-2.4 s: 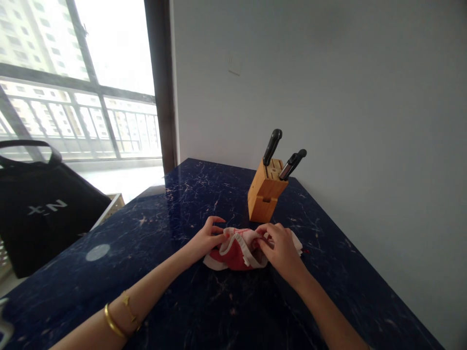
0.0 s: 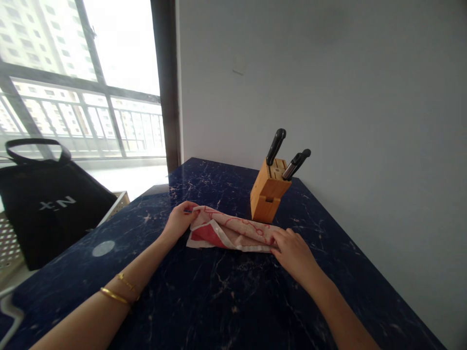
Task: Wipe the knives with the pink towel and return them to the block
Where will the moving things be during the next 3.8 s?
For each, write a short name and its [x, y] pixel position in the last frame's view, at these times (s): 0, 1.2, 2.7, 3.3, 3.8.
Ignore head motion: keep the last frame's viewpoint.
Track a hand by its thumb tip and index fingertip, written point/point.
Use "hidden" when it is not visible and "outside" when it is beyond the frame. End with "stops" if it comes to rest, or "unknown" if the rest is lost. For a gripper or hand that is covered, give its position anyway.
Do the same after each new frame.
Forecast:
pink towel with red pattern: [233, 231] [236, 232] [241, 242] stops
left hand: [200, 212]/[199, 209] [196, 218]/[188, 227] [198, 222]/[199, 218] [202, 218]/[205, 212] [205, 216]/[211, 207]
right hand: [276, 248]/[273, 245] [284, 245]/[282, 236] [283, 230]/[283, 234] [290, 229]/[293, 224] [289, 237]/[287, 229]

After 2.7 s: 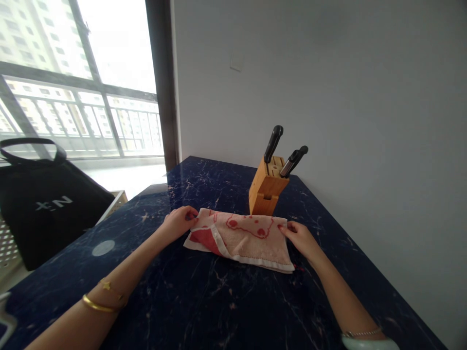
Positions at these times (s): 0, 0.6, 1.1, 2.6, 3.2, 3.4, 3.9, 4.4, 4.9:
pink towel with red pattern: [239, 239] [241, 239] [242, 237] [239, 247] stops
left hand: [196, 220]/[197, 216] [200, 216]/[203, 210] [203, 214]/[208, 205] [187, 245]/[195, 227] [195, 220]/[189, 226] [197, 221]/[193, 223] [199, 220]/[195, 224] [202, 216]/[199, 219] [200, 211]/[197, 215]
right hand: [281, 226]/[281, 230] [288, 226]/[291, 220] [287, 234]/[285, 226] [282, 252]/[289, 257] [281, 237]/[284, 239] [281, 236]/[282, 238] [280, 236]/[283, 239] [279, 234]/[281, 239] [281, 231]/[283, 239]

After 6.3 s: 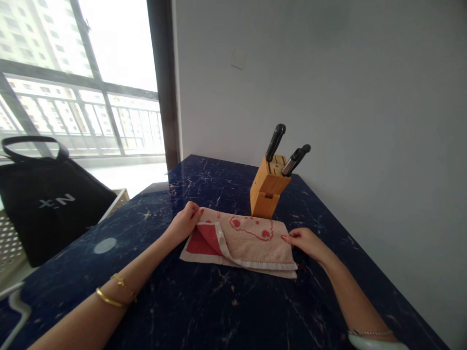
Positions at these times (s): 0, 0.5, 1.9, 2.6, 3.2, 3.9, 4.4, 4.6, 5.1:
left hand: [203, 211]/[200, 212] [210, 217]/[209, 215] [183, 264]/[194, 250] [203, 217]/[198, 218] [203, 212]/[199, 214] [203, 212]/[200, 213] [199, 224]/[192, 228] [195, 235]/[189, 239] [199, 217]/[200, 212]
right hand: [282, 237]/[288, 244] [283, 243]/[290, 249] [282, 245]/[292, 250] [282, 231]/[281, 232] [284, 230]/[282, 230] [281, 244]/[285, 239] [285, 252]/[294, 260] [286, 257]/[297, 266] [286, 235]/[288, 236]

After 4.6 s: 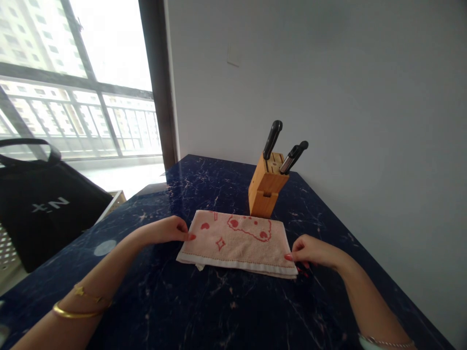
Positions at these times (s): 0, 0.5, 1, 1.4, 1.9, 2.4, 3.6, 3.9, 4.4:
pink towel with red pattern: [239, 242] [238, 242] [238, 242] [237, 241] [238, 241] [237, 238] [242, 231] stops
left hand: [192, 237]/[186, 240] [195, 218]/[197, 213] [185, 237]/[194, 235] [175, 266]/[187, 250] [177, 262]/[188, 250] [183, 255]/[189, 251] [203, 215]/[200, 217] [203, 216]/[200, 213] [235, 252]/[245, 237]
right hand: [285, 256]/[297, 265] [285, 234]/[287, 235] [288, 248]/[289, 247] [294, 279]/[286, 263] [295, 268]/[286, 260] [290, 250]/[287, 249] [285, 228]/[284, 228] [284, 229]/[283, 227] [285, 233]/[290, 243]

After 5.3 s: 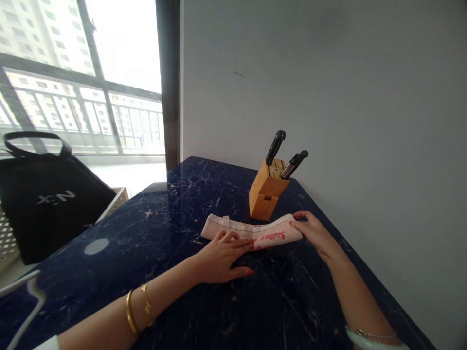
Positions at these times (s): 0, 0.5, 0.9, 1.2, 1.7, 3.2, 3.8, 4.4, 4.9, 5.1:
pink towel with red pattern: [251, 234] [241, 234] [229, 233] [223, 232] [227, 230] [225, 230] [231, 231] [274, 238] [288, 232] [286, 232]
wooden knife block with knives: [267, 191] [267, 191] [267, 191] [267, 191] [267, 191] [283, 191] [286, 195] stops
left hand: [252, 275]/[258, 245] [221, 230]/[227, 232] [200, 225]/[204, 229] [196, 214]/[200, 214] [215, 214]/[204, 226] [206, 225]/[207, 222] [213, 225]/[213, 223] [252, 232]/[253, 228] [267, 227]/[267, 224] [266, 226]/[265, 223]
right hand: [292, 222]/[294, 216] [242, 205]/[245, 197] [208, 218]/[214, 201] [215, 210]/[217, 203] [255, 228]/[258, 236] [272, 208]/[299, 197] [296, 213]/[305, 202] [293, 236]/[300, 236] [304, 231]/[310, 233] [304, 232]/[309, 234]

